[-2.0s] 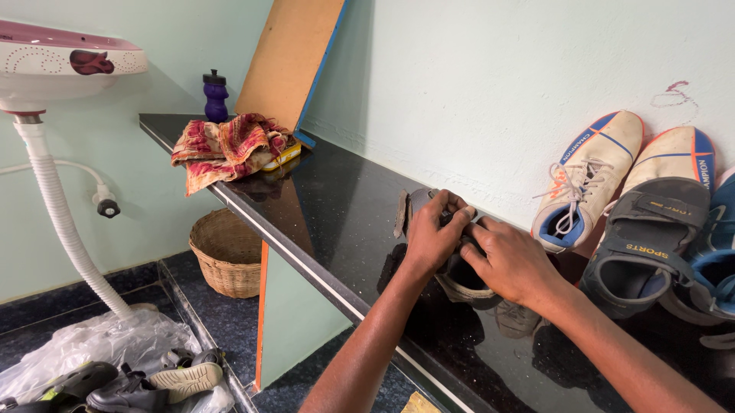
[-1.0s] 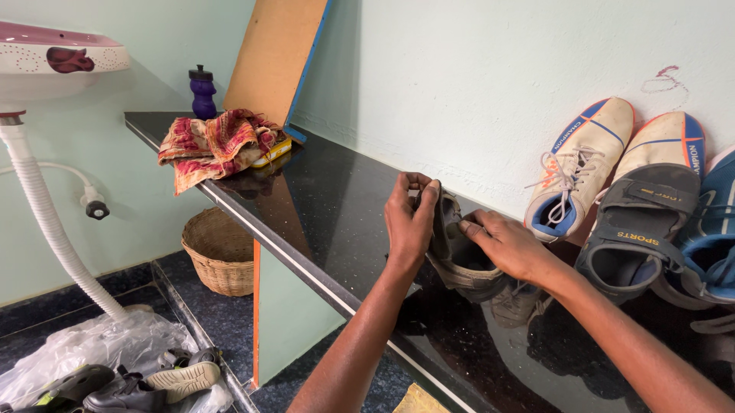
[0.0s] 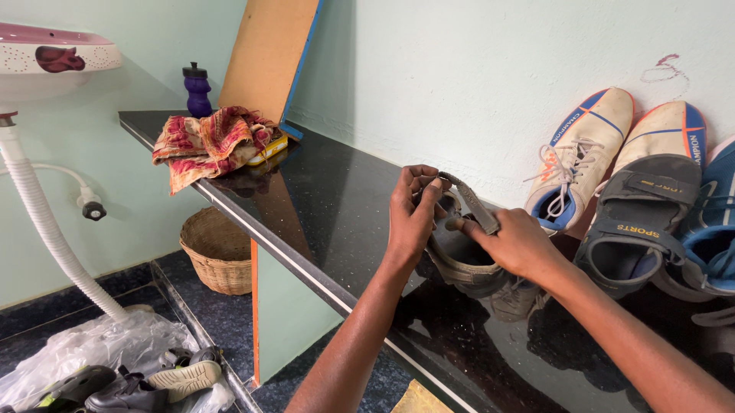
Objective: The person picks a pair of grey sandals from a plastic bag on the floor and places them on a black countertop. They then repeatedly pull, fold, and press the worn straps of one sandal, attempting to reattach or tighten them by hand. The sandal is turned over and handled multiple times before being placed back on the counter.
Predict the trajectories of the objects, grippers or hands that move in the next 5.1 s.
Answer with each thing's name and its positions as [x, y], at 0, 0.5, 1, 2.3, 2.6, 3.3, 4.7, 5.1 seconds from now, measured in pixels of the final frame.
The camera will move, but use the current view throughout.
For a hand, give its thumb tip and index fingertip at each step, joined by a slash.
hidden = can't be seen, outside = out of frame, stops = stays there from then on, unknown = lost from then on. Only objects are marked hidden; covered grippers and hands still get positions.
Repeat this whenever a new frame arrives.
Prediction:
left hand: [435, 183]/[433, 176] [441, 184]/[438, 174] [460, 194]/[451, 181] [475, 211]/[469, 191] [473, 211]/[470, 192] [472, 210]/[469, 193] [475, 216]/[474, 198] [474, 217]/[474, 198]
right hand: [459, 226]/[480, 235] [480, 229]/[487, 239] [479, 233]/[477, 230] [489, 240]/[489, 247] [484, 235]/[485, 236] [486, 238]/[486, 239] [494, 250]/[495, 246] [492, 248]/[491, 244]

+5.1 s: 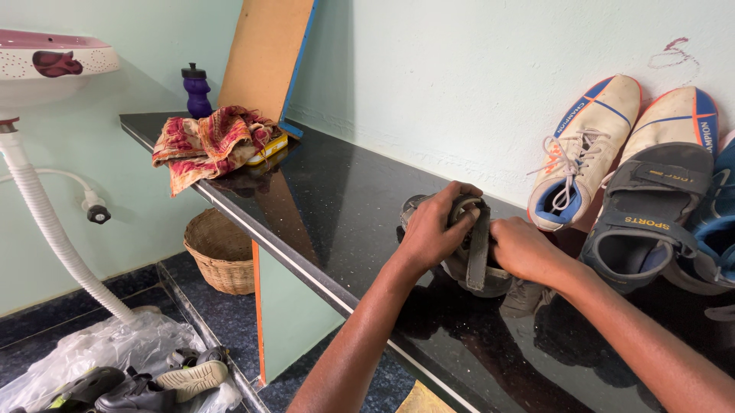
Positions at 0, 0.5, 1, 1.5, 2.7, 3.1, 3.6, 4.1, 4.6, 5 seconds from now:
left hand: [475, 213]/[475, 194] [476, 214]/[476, 195] [477, 216]/[477, 197] [479, 220]/[481, 199] [432, 190]/[429, 182] [398, 196]/[392, 159] [412, 175]/[410, 176] [430, 193]/[436, 196] [428, 194]/[433, 194] [468, 208]/[465, 190]
right hand: [496, 244]/[495, 240] [496, 246]/[496, 244] [489, 247]/[495, 245] [497, 244]/[496, 247] [480, 239]/[466, 220] [475, 225]/[467, 216] [478, 228]/[467, 228] [480, 229]/[469, 206] [477, 234]/[468, 229] [476, 237]/[470, 233]

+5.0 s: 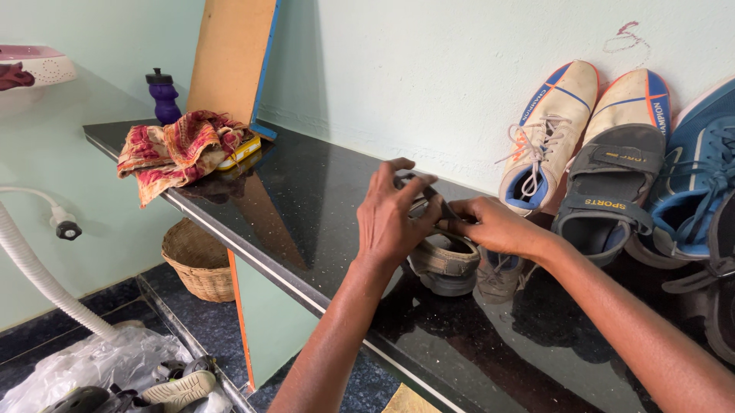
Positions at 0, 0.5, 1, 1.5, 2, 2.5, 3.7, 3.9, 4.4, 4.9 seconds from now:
worn grey sandal: [436, 239] [436, 239] [437, 239] [439, 241] [436, 239] [438, 244] [430, 186] [423, 188] stops
left hand: [434, 200]/[430, 182] [445, 221]/[441, 196] [445, 220]/[438, 196] [443, 218]/[435, 198] [444, 219]/[436, 195] [437, 200]/[425, 194] [424, 191]/[419, 187] [423, 205]/[422, 198] [420, 210]/[420, 205] [426, 213]/[428, 193]
right hand: [446, 227]/[441, 224] [449, 228]/[445, 224] [447, 231]/[447, 229] [444, 232]/[450, 225] [446, 230]/[447, 223] [451, 246]/[444, 219] [447, 225]/[448, 176] [447, 225]/[444, 177] [441, 230]/[438, 180] [444, 224]/[435, 182]

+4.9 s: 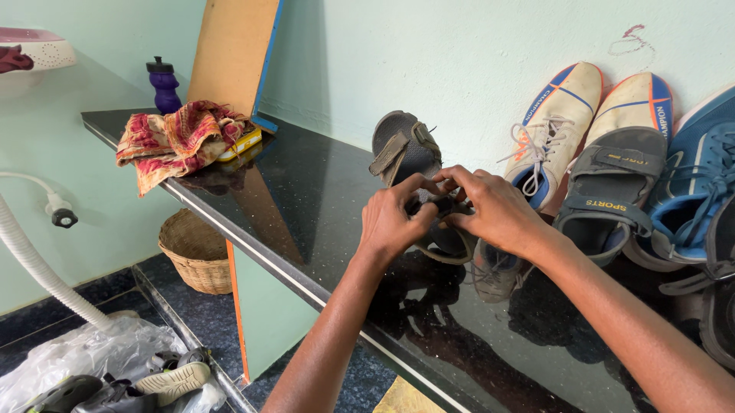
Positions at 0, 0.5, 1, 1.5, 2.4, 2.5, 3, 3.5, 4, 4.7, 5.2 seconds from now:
worn grey sandal: [423, 187] [424, 186] [423, 187] [417, 192] [423, 195] [423, 201] [425, 203] [425, 206] stops
left hand: [429, 208]/[431, 188] [433, 210]/[433, 198] [441, 205]/[430, 191] [438, 206]/[438, 187] [442, 208]/[436, 195] [446, 208]/[439, 198] [446, 213]/[444, 202] [449, 215]/[446, 198] [451, 224]/[448, 201] [451, 229]/[445, 211] [449, 232]/[444, 214]
right hand: [446, 220]/[438, 178] [447, 224]/[437, 182] [449, 225]/[433, 174] [450, 221]/[437, 174] [453, 221]/[437, 182] [455, 217]/[436, 182] [462, 215]/[440, 185] [461, 216]/[441, 183] [458, 219]/[443, 192] [460, 222]/[452, 203] [462, 225]/[451, 205]

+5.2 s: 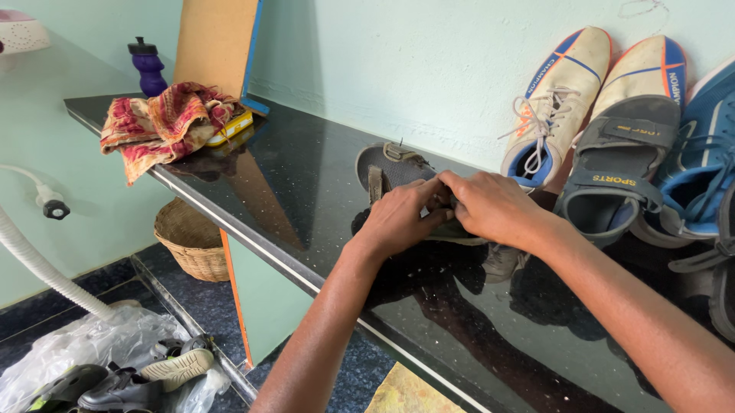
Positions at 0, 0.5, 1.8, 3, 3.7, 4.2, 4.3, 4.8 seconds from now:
left hand: [448, 215]/[442, 196] [443, 218]/[439, 200] [442, 221]/[436, 187] [443, 222]/[437, 188] [446, 222]/[435, 195] [447, 229]/[426, 214] [446, 228]/[426, 214] [438, 202]/[432, 178]
right hand: [460, 206]/[449, 186] [458, 208]/[446, 186] [453, 204]/[446, 182] [457, 205]/[446, 185] [457, 208]/[447, 188] [462, 212]/[450, 192] [463, 214]/[449, 188] [459, 201]/[438, 163]

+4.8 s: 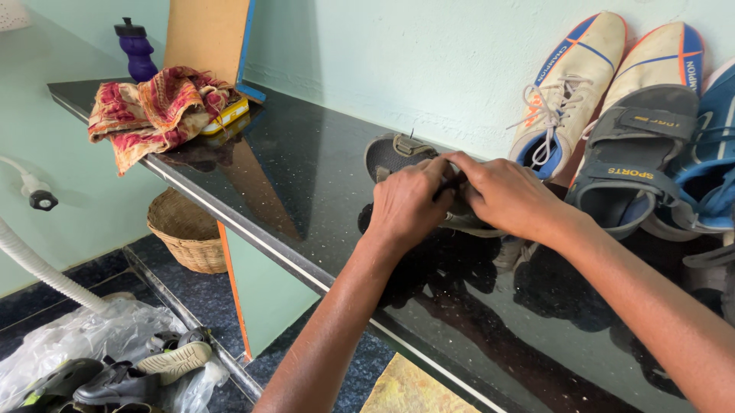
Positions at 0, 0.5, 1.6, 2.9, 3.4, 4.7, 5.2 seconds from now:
worn grey sandal: [432, 184] [452, 186] [469, 205] [460, 194] stops
left hand: [448, 192]/[443, 167] [402, 140]/[391, 131] [467, 195]/[458, 180] [470, 217]/[470, 196] [468, 209]/[466, 194] stops
right hand: [470, 191]/[448, 152] [473, 174]/[457, 127] [499, 205]/[487, 183] [490, 219]/[474, 181] [489, 209]/[479, 182] [490, 210]/[481, 184] [490, 208]/[486, 185]

